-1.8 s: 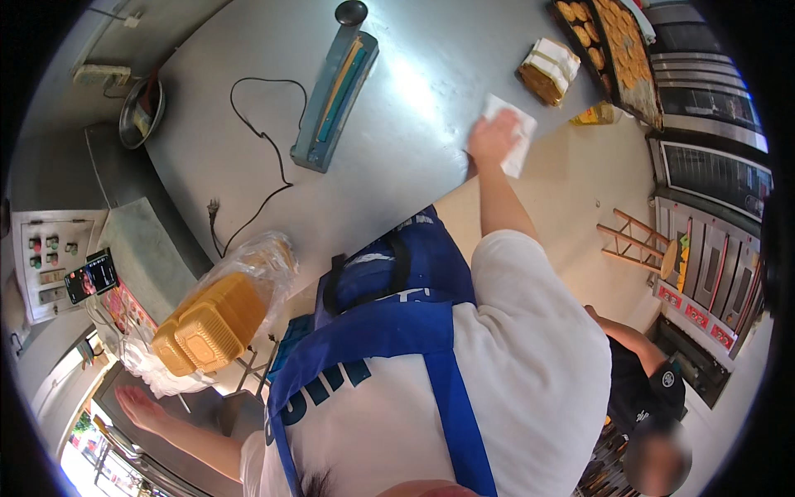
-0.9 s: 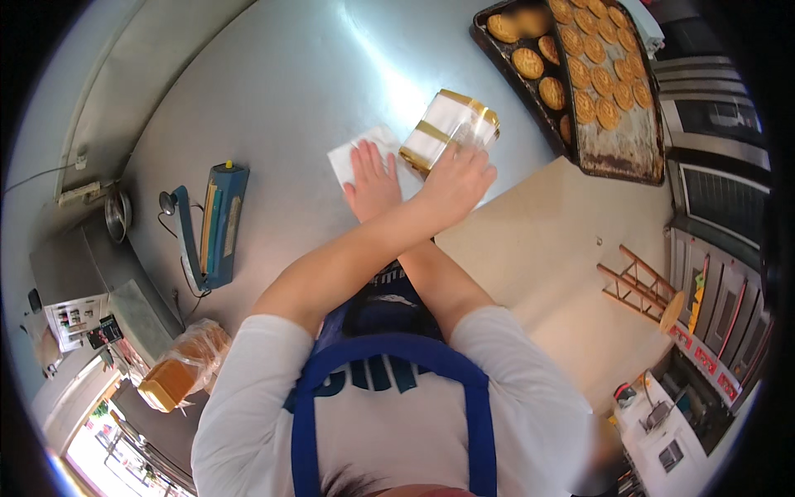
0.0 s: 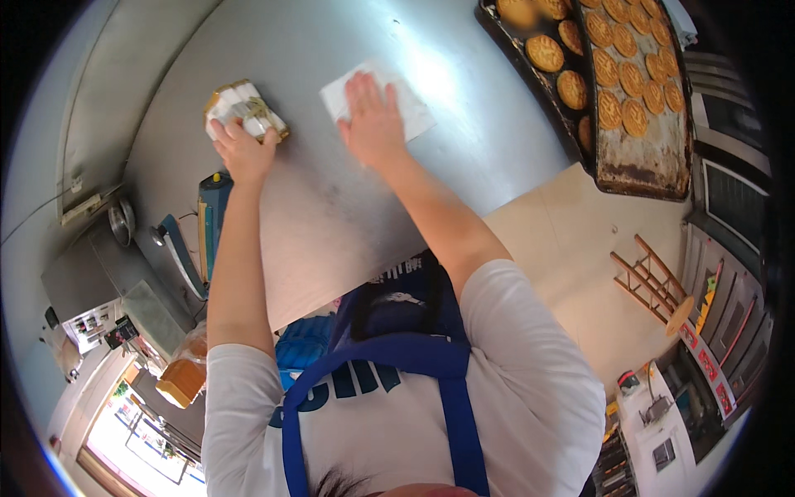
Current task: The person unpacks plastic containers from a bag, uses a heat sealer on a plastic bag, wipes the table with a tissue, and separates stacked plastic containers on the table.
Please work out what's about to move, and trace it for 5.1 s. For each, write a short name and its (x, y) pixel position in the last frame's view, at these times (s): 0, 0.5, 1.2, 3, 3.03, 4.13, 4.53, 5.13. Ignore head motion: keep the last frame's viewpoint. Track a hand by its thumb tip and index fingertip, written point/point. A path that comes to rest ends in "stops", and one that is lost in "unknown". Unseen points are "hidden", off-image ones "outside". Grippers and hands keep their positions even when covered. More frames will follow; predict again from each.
white paper tissue: (376, 107) (543, 158) (465, 174) (295, 369) (294, 379) (297, 394) (298, 406) (328, 374)
left hand: (270, 131)/(235, 120) (270, 126)/(237, 110) (332, 299)/(323, 284) (346, 377)/(343, 368) (341, 381)/(339, 369) (324, 368)/(306, 366) (321, 375)/(309, 379) (338, 348)/(337, 344)
right hand: (346, 122)/(357, 85) (509, 154)/(541, 140) (438, 159)/(470, 132) (294, 351)/(298, 353) (290, 353)/(293, 362) (251, 305)/(260, 311) (228, 273)/(234, 278) (211, 283)/(214, 289)

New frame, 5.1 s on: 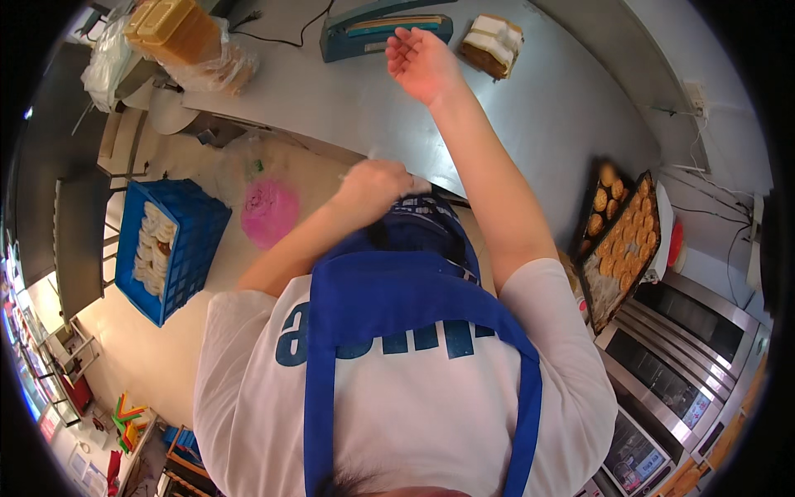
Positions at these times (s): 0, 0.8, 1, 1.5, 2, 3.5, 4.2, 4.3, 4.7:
white paper tissue: (416, 185) (378, 149) (383, 154) (363, 143) (387, 165) (295, 24) stops
bundle of white and gold packaging bags: (492, 47) (492, 47) (492, 47) (492, 47) (492, 47) (492, 47) (485, 45) (488, 61) (483, 153)
left hand: (401, 187)/(408, 183) (377, 154)/(382, 141) (382, 153)/(388, 146) (366, 138)/(375, 127) (369, 153)/(384, 143) (404, 163)/(404, 153) (448, 177)/(443, 162) (459, 159)/(455, 142) (464, 154)/(466, 143)
right hand: (412, 35)/(396, 37) (386, 127)/(382, 128) (392, 147)/(387, 144) (380, 152)/(369, 127) (400, 124)/(404, 92) (485, 156)/(486, 155) (484, 83)/(484, 92) (480, 95)/(483, 104) (459, 146)/(462, 157)

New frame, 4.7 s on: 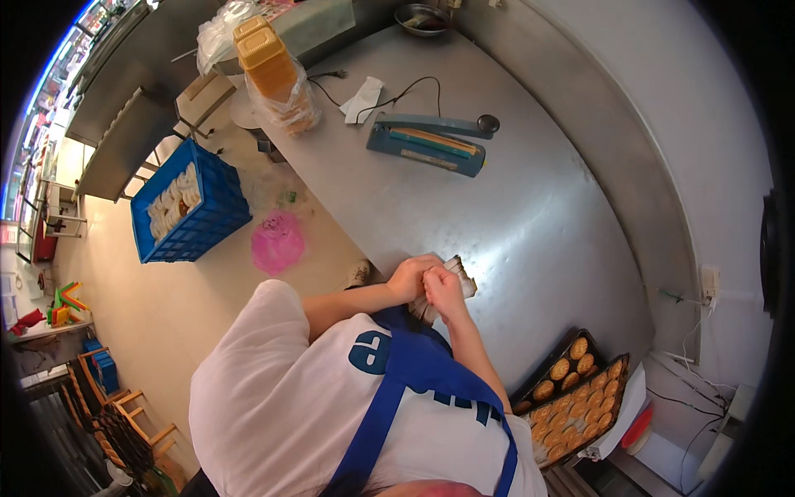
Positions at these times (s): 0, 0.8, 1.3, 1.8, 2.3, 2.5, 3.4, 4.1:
bundle of white and gold packaging bags: (443, 286) (447, 281) (454, 285) (460, 290) (469, 288) (475, 291) (484, 300) (481, 299)
left hand: (436, 279)/(442, 271) (452, 278)/(448, 276) (455, 292)/(454, 284) (446, 290)/(445, 284) (420, 242)/(420, 248) (424, 238)/(424, 244) (394, 189)/(395, 199) (473, 292)/(472, 286)
right hand: (431, 271)/(429, 282) (460, 282)/(462, 277) (465, 293)/(467, 295) (500, 284)/(502, 293) (523, 299)/(521, 303) (527, 301)/(526, 302) (480, 296)/(497, 297) (484, 310)/(505, 305)

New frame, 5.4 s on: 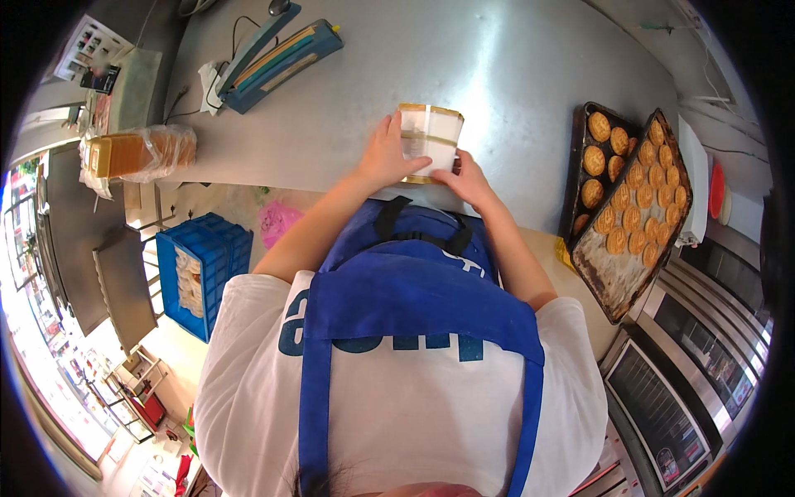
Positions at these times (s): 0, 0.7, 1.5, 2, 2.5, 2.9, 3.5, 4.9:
bundle of white and gold packaging bags: (427, 142) (393, 145) (265, 139) (232, 134) (219, 136) stops
stack of yellow plastic containers: (118, 157) (118, 157) (118, 157) (118, 157) (117, 157) (112, 158) (104, 124) (426, 191)
left hand: (424, 159)/(396, 112) (391, 183)/(387, 120) (261, 176)/(242, 130) (238, 160)/(223, 122) (142, 152)/(101, 187) (113, 178)/(116, 161) (129, 149)/(80, 176) (441, 168)/(424, 149)
right hand: (431, 175)/(443, 155) (404, 154)/(420, 131) (346, 148)/(360, 136) (256, 135)/(265, 140) (236, 155)/(241, 136) (118, 179)/(114, 128) (97, 145)/(110, 105) (474, 168)/(477, 166)

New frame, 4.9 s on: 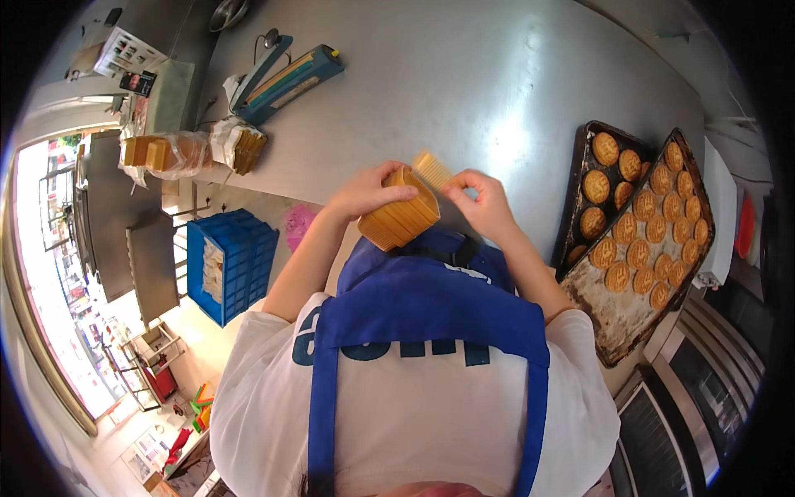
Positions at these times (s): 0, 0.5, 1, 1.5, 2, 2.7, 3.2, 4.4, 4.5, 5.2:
stack of yellow plastic containers: (399, 211) (393, 196) (376, 192) (382, 193) (383, 195) (382, 199) (380, 199) (378, 202) stops
yellow plastic container: (431, 170) (503, 67) stops
yellow plastic container: hidden hidden (432, 135) (470, 113) stops
yellow plastic container: hidden hidden hidden hidden (455, 139) (474, 165) stops
yellow plastic container: hidden hidden hidden hidden hidden (401, 170) (469, 82) stops
yellow plastic container: hidden hidden hidden hidden hidden hidden hidden (366, 132) (361, 51) (361, 51)
left hand: (411, 190)/(407, 170) (405, 172)/(407, 166) (393, 166)/(394, 164) (398, 168)/(400, 163) (399, 172)/(398, 165) (401, 179)/(400, 166) (396, 175)/(395, 170) (386, 179)/(384, 173) stops
right hand: (444, 191)/(449, 189) (418, 196)/(423, 195) (444, 172)/(454, 165) (408, 186)/(414, 188) (439, 174)/(444, 165) (414, 192)/(420, 196) (402, 194)/(406, 190) (396, 170)/(402, 165) (393, 173)/(399, 169) (409, 176)/(418, 170)

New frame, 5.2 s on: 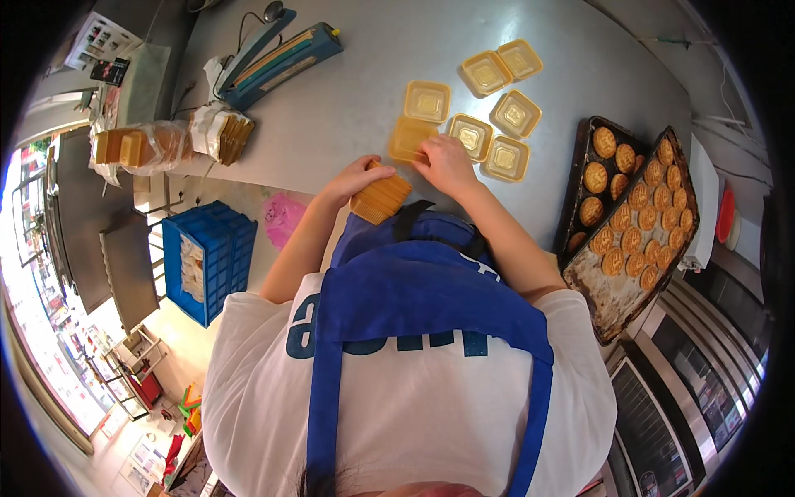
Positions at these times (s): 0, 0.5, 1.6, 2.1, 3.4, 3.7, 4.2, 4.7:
yellow plastic container: (411, 139) (435, 44) stops
yellow plastic container: hidden (434, 171) (471, 170) stops
yellow plastic container: hidden hidden (380, 170) (380, 90) stops
yellow plastic container: hidden hidden hidden hidden (433, 140) (443, 124) stops
left hand: (391, 169)/(380, 161) (390, 171)/(380, 161) (378, 178)/(370, 166) (371, 170)/(369, 162) (373, 178)/(366, 163) (375, 177)/(367, 161) (367, 183)/(358, 166) (372, 182)/(368, 165)
right hand: (416, 164)/(425, 157) (446, 189)/(449, 183) (398, 179)/(405, 178) (380, 184)/(386, 184) (424, 162)/(431, 156) (392, 187)/(395, 184) (391, 154)/(397, 146) (387, 181)/(393, 182)

